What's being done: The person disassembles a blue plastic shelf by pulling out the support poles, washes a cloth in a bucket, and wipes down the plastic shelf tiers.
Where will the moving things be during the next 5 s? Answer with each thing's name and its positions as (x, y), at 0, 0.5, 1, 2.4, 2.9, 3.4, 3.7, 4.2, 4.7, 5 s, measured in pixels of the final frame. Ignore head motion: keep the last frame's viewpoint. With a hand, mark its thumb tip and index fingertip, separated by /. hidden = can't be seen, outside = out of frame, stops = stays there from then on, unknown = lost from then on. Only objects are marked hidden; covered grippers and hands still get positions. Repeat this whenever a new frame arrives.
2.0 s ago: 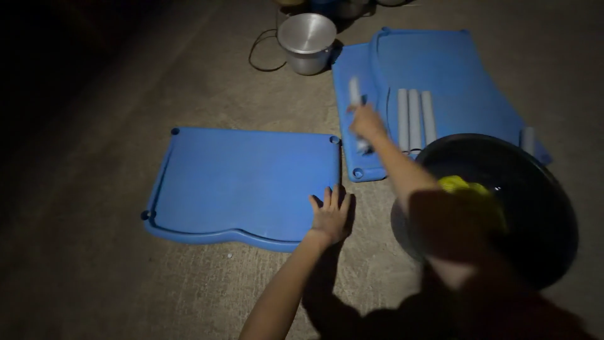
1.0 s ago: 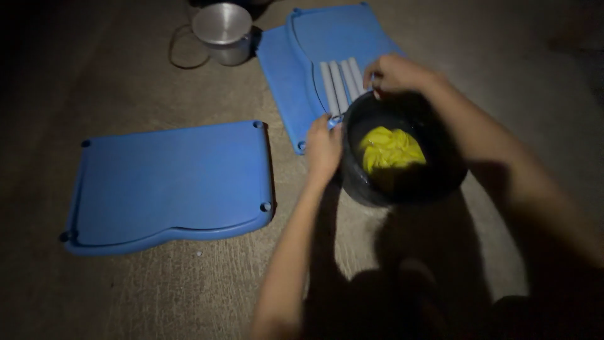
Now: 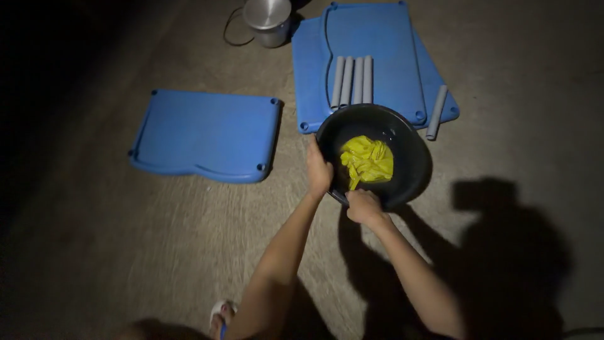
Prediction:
black plastic basin: (373, 157) (367, 181) (360, 187) stops
yellow cloth: (367, 161) (367, 161) (351, 189) (342, 194) (359, 209) (351, 192) (351, 210) (349, 202) (364, 196) (353, 194)
left hand: (323, 162)/(311, 133) (326, 202)/(308, 174) (360, 204)/(349, 185) (332, 183)/(344, 183) (337, 170)/(340, 172) (342, 185)/(351, 186) (341, 178)/(350, 179) (341, 167)/(349, 173) (342, 189)/(333, 167) (346, 185)/(333, 170)
right hand: (354, 208)/(348, 199) (365, 244)/(358, 229) (357, 195)/(362, 181) (308, 193)/(321, 210) (359, 180)/(361, 179) (317, 186)/(324, 204) (345, 167)/(346, 182) (346, 157)/(347, 172) (377, 189)/(375, 173) (360, 186)/(365, 181)

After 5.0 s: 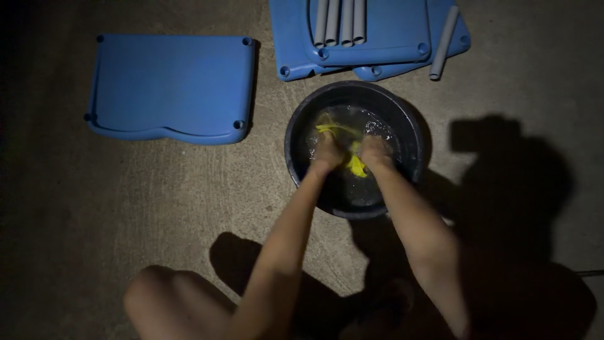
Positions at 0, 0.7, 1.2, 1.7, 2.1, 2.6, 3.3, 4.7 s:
yellow cloth: (351, 155) (335, 162) (331, 151) (344, 157) (338, 152) (336, 157) (354, 160) (332, 158)
left hand: (342, 147)/(327, 130) (328, 128)/(342, 129) (317, 129)/(334, 133) (335, 122)/(335, 130) (327, 124)/(343, 131) (329, 128)/(342, 132) (343, 153)/(324, 116) (323, 125)/(341, 135)
right hand: (357, 148)/(363, 142) (328, 127)/(327, 139) (282, 158)/(298, 177) (351, 137)/(358, 135) (292, 165)/(303, 180) (334, 129)/(339, 145) (380, 149)/(386, 132) (309, 156)/(321, 167)

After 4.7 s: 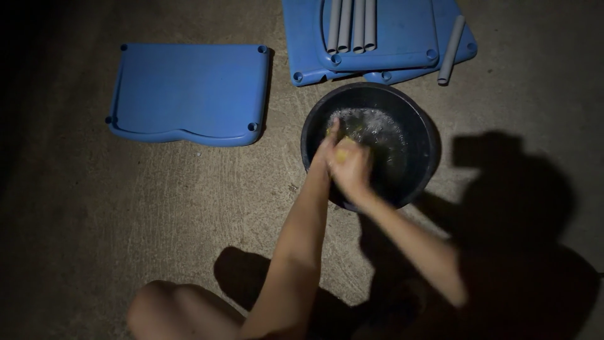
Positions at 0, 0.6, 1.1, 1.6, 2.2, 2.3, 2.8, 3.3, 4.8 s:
yellow cloth: (345, 151) (361, 152) (367, 174) (386, 146) (378, 142) (377, 138) (363, 162) (359, 162) (349, 151)
left hand: (335, 121)/(352, 131) (351, 144)/(334, 126) (354, 171)/(345, 135) (363, 153)/(364, 126) (357, 125)/(361, 117) (355, 127)/(364, 127) (370, 146)/(356, 138) (336, 142)/(336, 140) (336, 140)/(348, 139)
right hand: (326, 145)/(337, 157) (366, 147)/(371, 138) (369, 160)/(371, 156) (410, 137)/(409, 136) (393, 125)/(374, 121) (393, 117)/(375, 117) (389, 147)/(369, 155) (398, 136)/(383, 156) (319, 149)/(327, 165)

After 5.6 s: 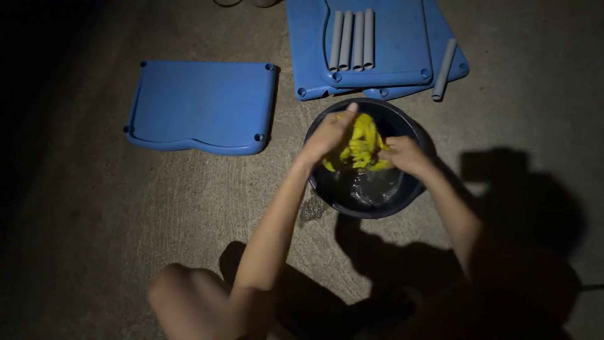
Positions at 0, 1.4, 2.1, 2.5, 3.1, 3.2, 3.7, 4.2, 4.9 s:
yellow cloth: (361, 144) (358, 171) (369, 172) (371, 187) (374, 144) (375, 152) (364, 157) (369, 143) (356, 152)
left hand: (353, 111)/(356, 133) (346, 145)/(361, 149) (346, 148)/(340, 147) (353, 182)/(346, 152) (357, 157)/(362, 131) (366, 162)/(373, 139) (354, 139)/(354, 140) (379, 141)/(366, 125) (347, 131)/(357, 130)
right hand: (376, 155)/(374, 146) (348, 134)/(353, 150) (365, 147)/(370, 139) (369, 174)/(365, 162) (397, 146)/(397, 140) (385, 140)/(376, 147) (374, 138)/(360, 138) (379, 142)/(358, 144) (366, 119)/(361, 135)

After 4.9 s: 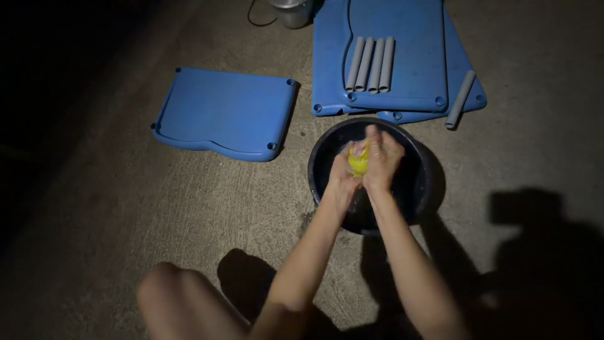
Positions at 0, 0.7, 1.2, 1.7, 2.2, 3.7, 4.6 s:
yellow cloth: (359, 161) hidden hidden (318, 109) (274, 97) (240, 159) outside
blue plastic shelf tier: (226, 112) (226, 112) (226, 112) (226, 112) (214, 104) (187, 67) (191, 76)
left hand: (353, 142)/(363, 142) (382, 161)/(377, 157) (389, 124)/(382, 126) (298, 76)/(302, 74) (275, 142)/(277, 130) (126, 73)/(121, 70) (83, 55)/(59, 31)
right hand: (370, 129)/(364, 145) (337, 191)/(346, 189) (349, 172)/(358, 167) (317, 108)/(325, 98) (272, 97)/(273, 81) (231, 150)/(241, 150) outside

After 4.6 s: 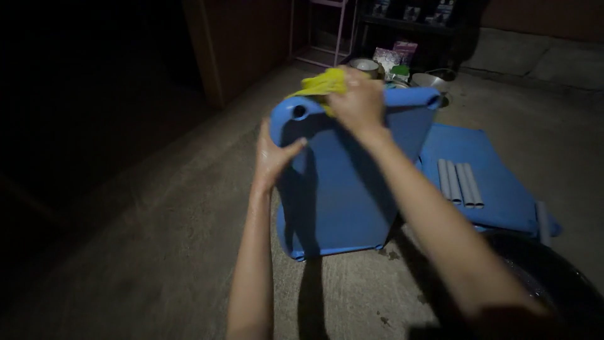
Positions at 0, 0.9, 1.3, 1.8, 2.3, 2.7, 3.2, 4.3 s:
yellow cloth: (324, 88) (300, 119) (336, 127) (313, 142) (285, 172) (321, 141) (285, 163) (350, 117)
blue plastic shelf tier: (344, 175) (336, 181) (325, 179) (315, 181) (319, 182) (316, 185) (326, 196) (344, 172)
left hand: (305, 145)/(285, 123) (294, 140)/(285, 115) (282, 134)/(270, 120) (271, 145)/(254, 127) (259, 142)/(248, 133) (261, 141)/(250, 134) (251, 150)/(251, 148) (308, 130)/(296, 116)
right hand: (333, 92)/(341, 71) (309, 131)/(308, 100) (339, 123)/(349, 103) (328, 113)/(339, 97) (284, 148)/(268, 132) (316, 107)/(320, 94) (279, 146)/(272, 129) (336, 66)/(338, 65)

